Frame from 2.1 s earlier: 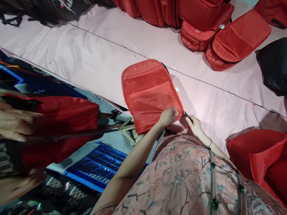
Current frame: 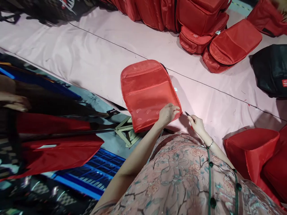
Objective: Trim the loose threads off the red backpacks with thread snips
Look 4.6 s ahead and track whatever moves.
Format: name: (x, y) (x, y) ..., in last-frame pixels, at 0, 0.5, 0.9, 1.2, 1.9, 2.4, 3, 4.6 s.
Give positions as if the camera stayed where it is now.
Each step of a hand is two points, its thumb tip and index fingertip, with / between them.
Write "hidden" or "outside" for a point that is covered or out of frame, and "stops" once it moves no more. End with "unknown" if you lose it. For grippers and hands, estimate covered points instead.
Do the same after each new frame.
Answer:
black thread snips: (188, 115) (185, 116) (180, 114) (180, 114) (186, 111) (184, 109) (179, 104) (172, 118)
left hand: (178, 110)/(179, 110) (173, 109)/(173, 112) (174, 109)/(174, 111) (175, 109)/(174, 111) (176, 111)/(176, 112) (172, 119)/(173, 126) (179, 109)/(178, 110) unknown
right hand: (189, 117)/(187, 118) (184, 117)/(183, 117) (181, 118)/(181, 116) (182, 117)/(182, 116) (182, 113)/(182, 113) (181, 110)/(180, 109) (177, 106)/(178, 108) (172, 118)/(174, 120)

